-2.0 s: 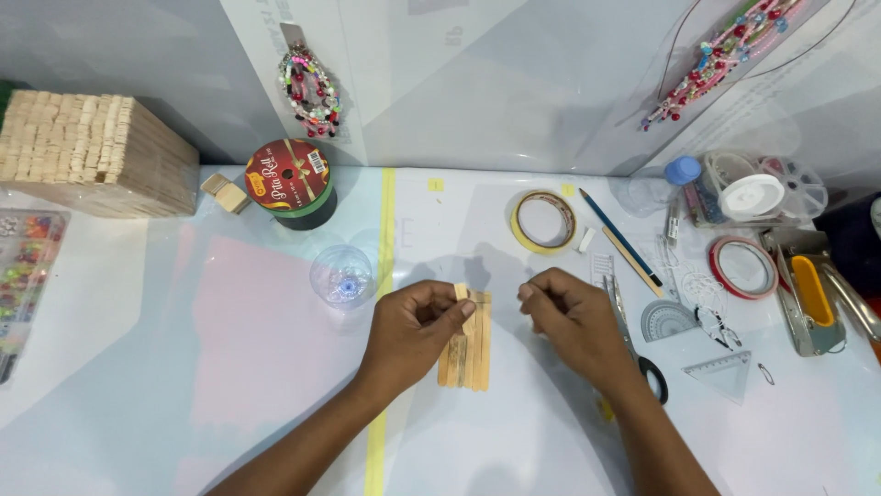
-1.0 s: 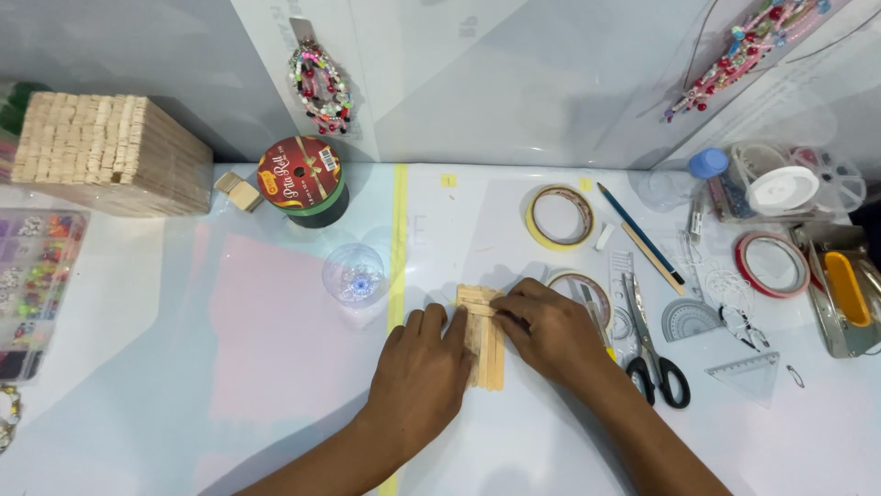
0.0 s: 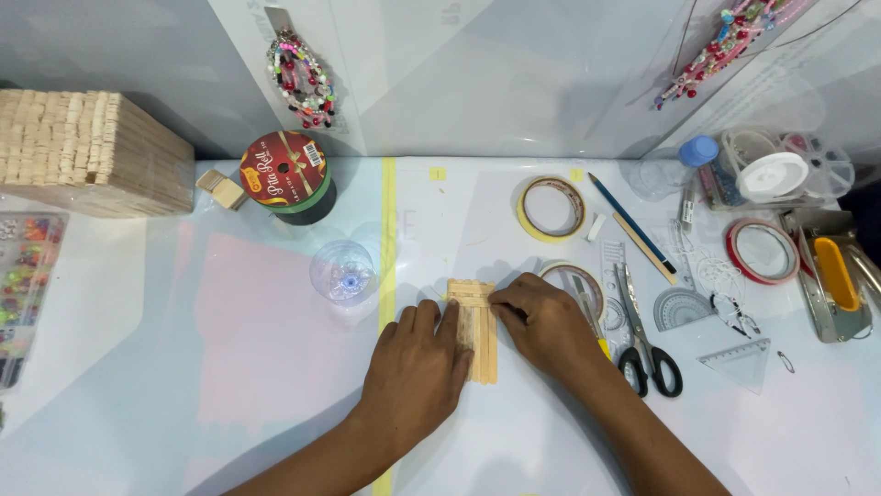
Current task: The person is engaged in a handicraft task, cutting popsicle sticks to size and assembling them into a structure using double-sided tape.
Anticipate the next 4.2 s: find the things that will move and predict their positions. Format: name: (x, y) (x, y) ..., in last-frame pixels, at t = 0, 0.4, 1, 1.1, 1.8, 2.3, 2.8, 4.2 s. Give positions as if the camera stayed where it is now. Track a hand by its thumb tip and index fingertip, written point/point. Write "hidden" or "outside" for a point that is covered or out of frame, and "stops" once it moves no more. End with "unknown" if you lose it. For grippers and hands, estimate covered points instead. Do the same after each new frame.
short popsicle stick piece: (471, 302) (472, 301) (471, 302) (472, 301) (472, 301) (478, 301) (477, 303) (453, 296)
left hand: (466, 353)/(453, 304) (473, 353)/(457, 305) (472, 351)/(457, 305) (472, 351)/(457, 306) (430, 320)/(450, 316) (455, 304)/(459, 301) (460, 305)/(461, 303) (474, 296)/(475, 299)
right hand: (499, 307)/(490, 300) (500, 305)/(492, 299) (501, 303)/(491, 294) (496, 305)/(489, 296) (496, 306)/(487, 301) (505, 307)/(495, 297) (500, 311)/(490, 304) (633, 381)/(659, 354)

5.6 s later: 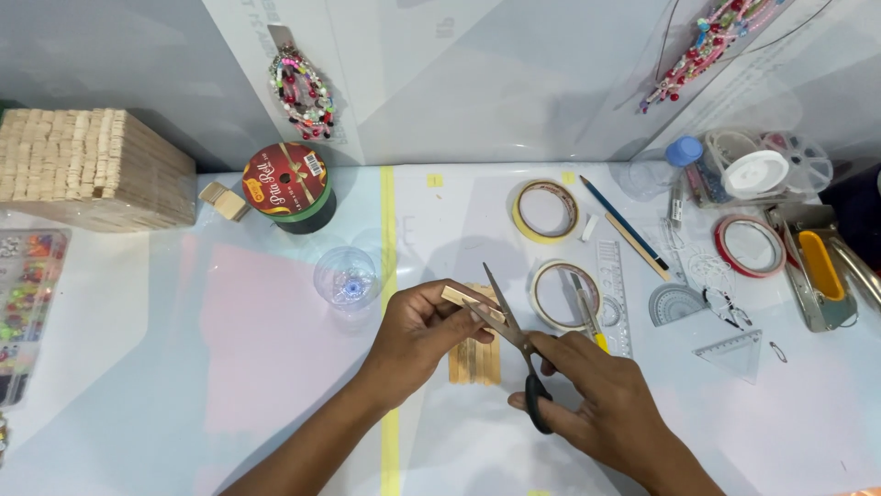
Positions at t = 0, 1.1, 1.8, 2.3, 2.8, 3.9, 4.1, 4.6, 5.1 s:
short popsicle stick piece: (467, 300) (459, 304) (464, 306) (466, 306) (466, 306) (476, 291) (471, 281) (472, 293) (477, 308)
black-handled scissors: (520, 344) (617, 326) (504, 362) (504, 359) (504, 356) (600, 326) (647, 313) (639, 325) (639, 325)
left hand: (484, 311)/(495, 306) (487, 310)/(489, 303) (488, 307)/(491, 308) (490, 305)/(494, 305) (490, 305)/(494, 305) (461, 279)/(489, 283) (453, 272)/(478, 272) (472, 301)/(472, 288) (466, 301)/(472, 287)
right hand: (514, 400)/(525, 343) (614, 350)/(582, 327) (492, 398)/(483, 367) (492, 397)/(484, 365) (492, 397)/(486, 366) (575, 340)/(594, 326) (624, 331)/(650, 323) (597, 329)/(600, 320) (495, 316)/(488, 305)

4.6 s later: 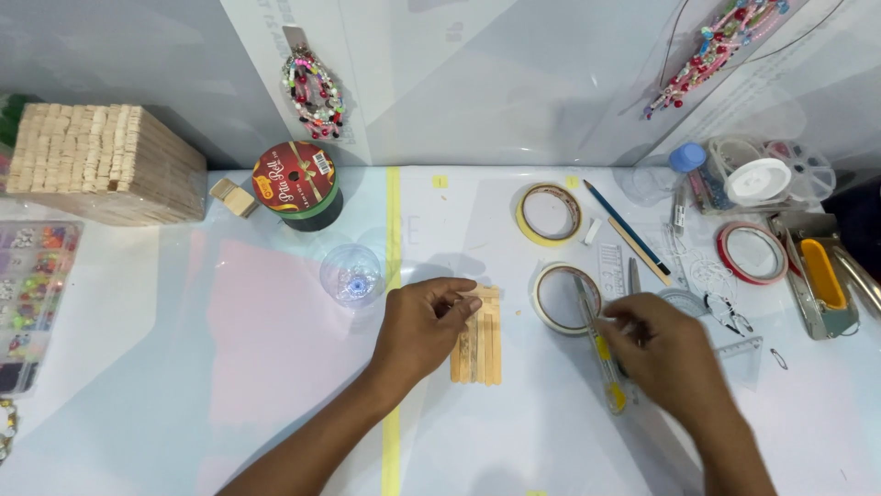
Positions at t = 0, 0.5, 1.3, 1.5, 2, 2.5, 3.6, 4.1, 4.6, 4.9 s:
left hand: (475, 301)/(475, 289) (469, 301)/(475, 287) (448, 326)/(452, 301) (451, 325)/(454, 308) (453, 326)/(453, 308) (444, 331)/(441, 330) (472, 345)/(452, 325) (481, 359)/(461, 328) stops
right hand: (598, 331)/(601, 323) (497, 317)/(491, 306) (494, 312)/(486, 304) (494, 313)/(485, 303) (495, 311)/(487, 304) (492, 311)/(485, 307) stops

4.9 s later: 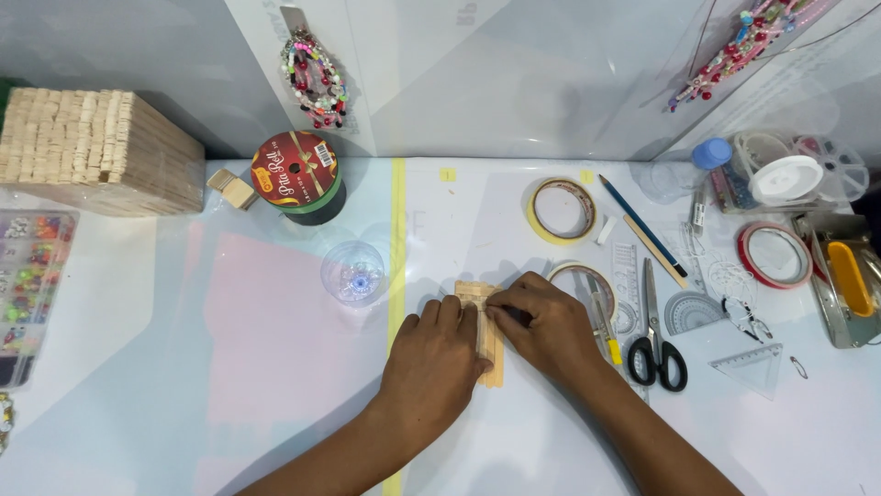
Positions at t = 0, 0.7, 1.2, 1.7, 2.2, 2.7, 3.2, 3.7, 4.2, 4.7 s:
clear plastic cup: (354, 273) (373, 271) (474, 290) (484, 291) (484, 289) (484, 289) (482, 288) (377, 265) stops
left hand: (486, 362)/(465, 325) (390, 312)/(374, 209) (463, 325)/(469, 216) (472, 328)/(483, 220) (473, 326)/(483, 221) (474, 325)/(482, 219) (475, 322)/(475, 212) (382, 304)/(372, 219) (430, 336)/(424, 262) (468, 326)/(480, 323)
right hand: (494, 310)/(489, 306) (494, 311)/(487, 307) (497, 307)/(492, 311) (516, 301)/(511, 293) (525, 288)/(521, 284) (523, 287)/(520, 284) (523, 291)/(518, 286) (500, 312)/(489, 303) (495, 309)/(490, 301) (501, 310)/(499, 310)

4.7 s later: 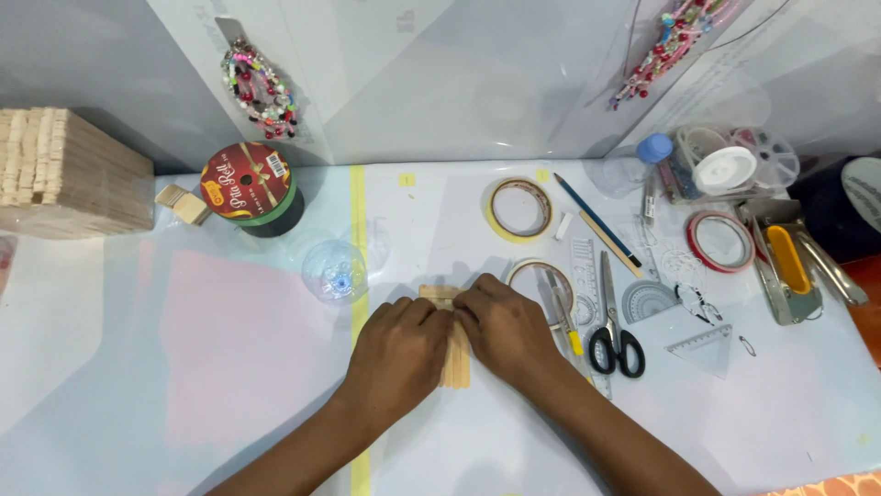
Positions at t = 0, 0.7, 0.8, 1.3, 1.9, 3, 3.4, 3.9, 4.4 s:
short popsicle stick piece: (443, 306) (446, 314) (447, 314) (453, 287) (426, 308) (420, 298) (409, 296) (414, 302) (422, 303)
white double-sided tape roll: (538, 292) (538, 292) (538, 292) (538, 292) (538, 296) (517, 276) (474, 299) (465, 308) (472, 310)
left hand: (430, 330)/(442, 326) (430, 330)/(436, 335) (430, 331)/(436, 336) (447, 317)/(423, 282) (429, 311)/(427, 314) (427, 310)/(430, 289) (421, 303)/(428, 287) (429, 312)/(434, 303) (434, 317)/(433, 313)
right hand: (464, 311)/(462, 312) (465, 318)/(462, 311) (464, 320)/(464, 313) (467, 297)/(465, 299) (552, 299)/(570, 306) (503, 296)/(514, 241) (476, 338)/(477, 264) (466, 353)/(451, 288) (465, 351)/(446, 299)

